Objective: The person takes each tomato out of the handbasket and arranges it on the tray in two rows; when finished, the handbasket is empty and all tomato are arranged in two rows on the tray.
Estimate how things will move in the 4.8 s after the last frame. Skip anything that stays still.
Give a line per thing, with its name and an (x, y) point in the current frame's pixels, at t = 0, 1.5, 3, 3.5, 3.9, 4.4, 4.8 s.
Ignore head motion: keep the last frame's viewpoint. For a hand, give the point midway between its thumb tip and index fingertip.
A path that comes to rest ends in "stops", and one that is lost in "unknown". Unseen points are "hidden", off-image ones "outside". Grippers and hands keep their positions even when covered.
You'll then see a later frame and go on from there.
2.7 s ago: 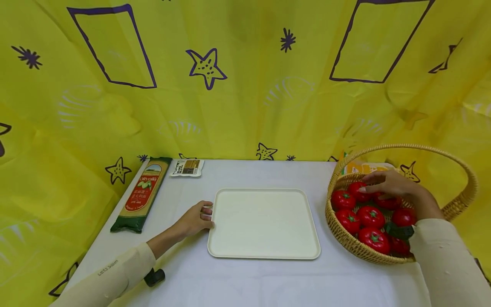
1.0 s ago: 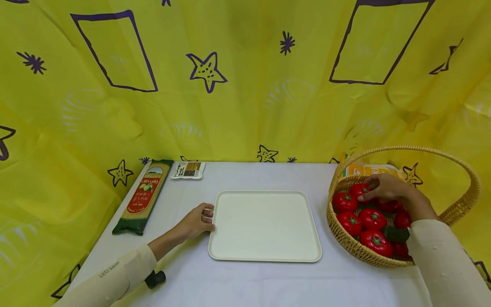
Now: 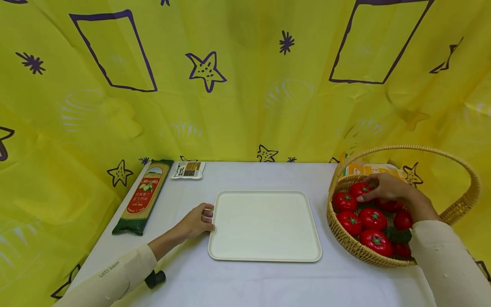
red tomato: (360, 191) (362, 187) (364, 201) (358, 208) (351, 214) (332, 211) (312, 209)
right hand: (365, 191) (366, 187) (366, 200) (359, 207) (352, 212) (332, 210) (314, 210)

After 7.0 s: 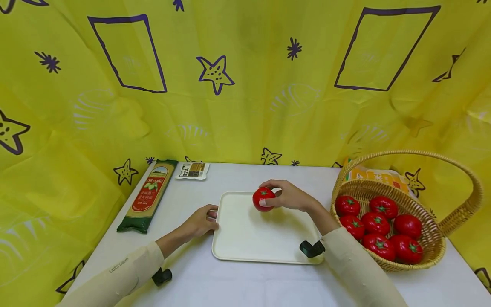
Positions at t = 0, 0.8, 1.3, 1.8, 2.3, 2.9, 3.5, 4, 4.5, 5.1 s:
red tomato: (264, 199) (255, 196) (249, 195) (243, 196) (236, 196) (232, 195) stops
right hand: (264, 196) (254, 194) (249, 193) (244, 194) (238, 193) (235, 193) (234, 193) (238, 191) (245, 191) (260, 196)

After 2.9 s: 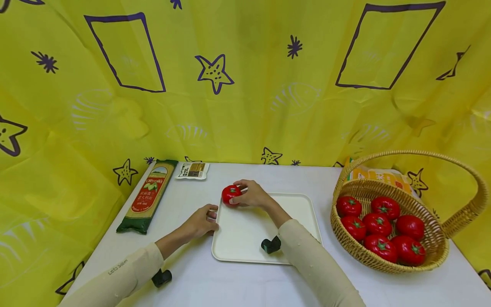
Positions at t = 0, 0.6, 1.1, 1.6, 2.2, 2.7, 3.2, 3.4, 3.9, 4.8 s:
right hand: (235, 193) (234, 193) (238, 191) (245, 191) (260, 197) (286, 204) (315, 216) (327, 218) (354, 214) (357, 193)

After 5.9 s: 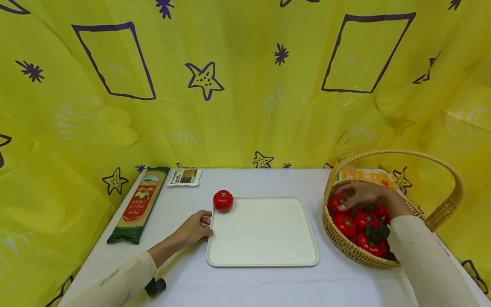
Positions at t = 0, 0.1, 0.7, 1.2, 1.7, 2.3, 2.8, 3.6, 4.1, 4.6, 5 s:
red tomato: (338, 206) (338, 206) (339, 205) (340, 203) (342, 200) (344, 199) (346, 202) (350, 207) (349, 212) (346, 213) (340, 216)
right hand: (341, 203) (342, 204) (343, 205) (342, 203) (343, 199) (345, 196) (347, 198) (348, 202) (345, 206) (343, 210) (337, 216)

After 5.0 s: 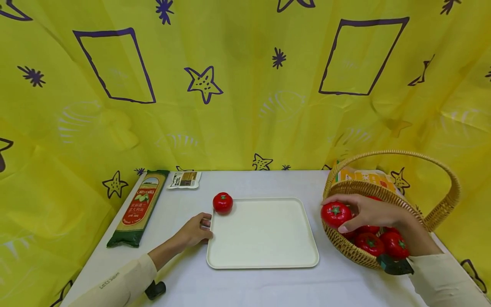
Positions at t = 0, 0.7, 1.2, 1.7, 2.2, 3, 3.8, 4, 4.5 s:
red tomato: (337, 214) (321, 213) (308, 211) (295, 208) (283, 205) (273, 203) (266, 201) (264, 201) (260, 200)
right hand: (335, 217) (318, 215) (306, 213) (292, 209) (281, 206) (272, 205) (265, 203) (263, 202) (259, 203)

